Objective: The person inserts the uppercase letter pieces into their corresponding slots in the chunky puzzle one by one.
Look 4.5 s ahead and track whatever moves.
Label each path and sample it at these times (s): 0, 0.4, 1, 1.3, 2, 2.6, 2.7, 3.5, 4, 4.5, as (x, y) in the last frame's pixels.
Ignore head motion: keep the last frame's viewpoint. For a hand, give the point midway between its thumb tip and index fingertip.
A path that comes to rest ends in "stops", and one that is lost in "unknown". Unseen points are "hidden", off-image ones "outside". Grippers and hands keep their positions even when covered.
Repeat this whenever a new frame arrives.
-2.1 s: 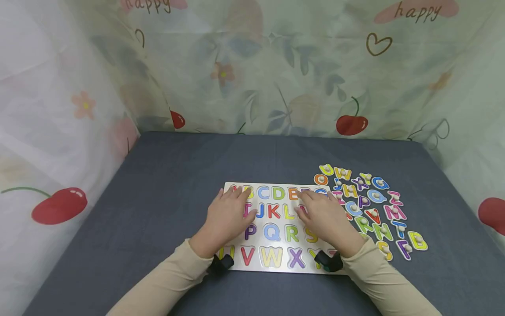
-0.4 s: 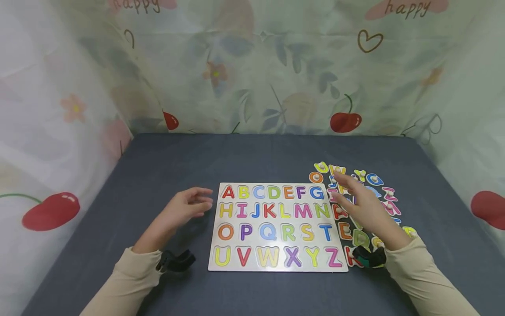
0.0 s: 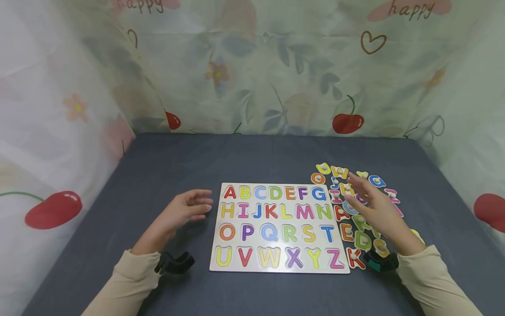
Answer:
red letter A puzzle piece: (342, 212) (342, 212) (342, 212) (342, 212) (340, 212) (340, 213) (340, 212) (340, 213) (340, 212) (326, 184)
left hand: (213, 198) (214, 202) (218, 210) (219, 212) stops
right hand: (342, 183) (343, 187) (337, 203) (336, 208) (336, 210) (336, 212) (336, 212) (336, 212) (337, 212) (324, 186)

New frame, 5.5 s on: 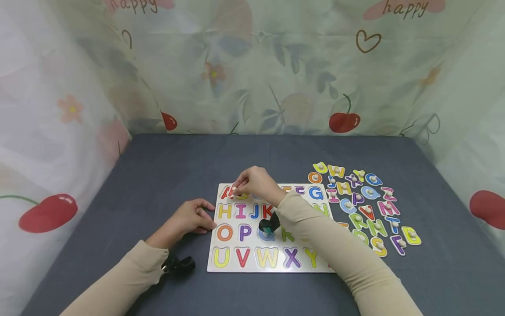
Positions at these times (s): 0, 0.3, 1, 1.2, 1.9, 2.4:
right hand: (235, 190) (231, 191) (228, 192) (228, 192) (227, 190) (259, 172)

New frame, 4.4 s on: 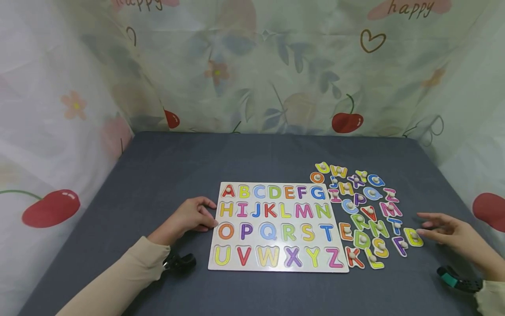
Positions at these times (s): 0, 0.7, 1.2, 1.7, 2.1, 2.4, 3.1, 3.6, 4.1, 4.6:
yellow letter B puzzle piece: (413, 237) (413, 236) (413, 237) (413, 236) (404, 213) (363, 189) (270, 178) (246, 186) (244, 191) (244, 191)
right hand: (410, 219) (402, 227) (403, 230) (405, 233) (394, 210) (359, 190) (270, 179) (247, 186) (244, 190) (243, 191)

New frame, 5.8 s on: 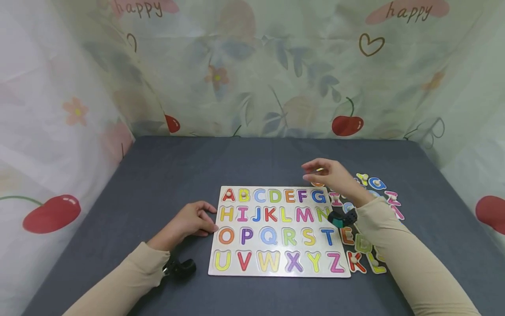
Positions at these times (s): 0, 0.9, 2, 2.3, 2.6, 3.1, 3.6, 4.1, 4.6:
light blue letter C puzzle piece: (349, 208) (349, 208) (350, 209) (350, 209) (350, 209) (351, 202) (325, 184) (289, 176) (267, 188)
right hand: (302, 172) (348, 182) (345, 206) (345, 208) (345, 209) (345, 202) (323, 185) (289, 177) (266, 187)

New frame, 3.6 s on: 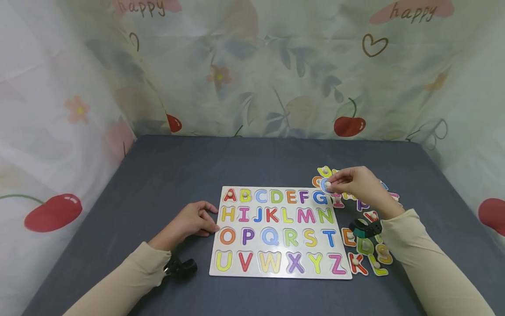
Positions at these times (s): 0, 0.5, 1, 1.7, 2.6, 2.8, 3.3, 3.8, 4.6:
light blue letter C puzzle piece: (327, 185) (291, 177) (268, 188) (261, 195) stops
right hand: (324, 186) (291, 178) (268, 188) (261, 195) (260, 195) (260, 195) (277, 173) (324, 156) (353, 203)

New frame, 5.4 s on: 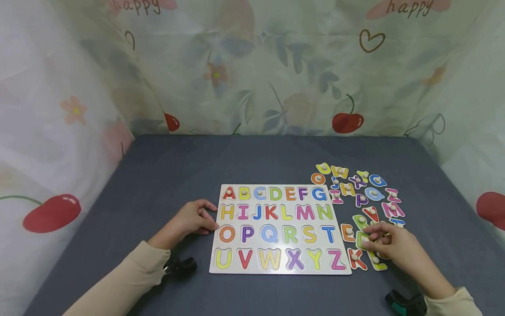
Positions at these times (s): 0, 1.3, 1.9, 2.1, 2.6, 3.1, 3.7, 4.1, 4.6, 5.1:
green letter D puzzle piece: (363, 241) (351, 217) (308, 185) (297, 184) (282, 186) (275, 192) stops
right hand: (357, 235) (346, 216) (307, 187) (297, 184) (281, 187) (275, 191) (274, 193) (274, 194) (273, 192) (293, 174)

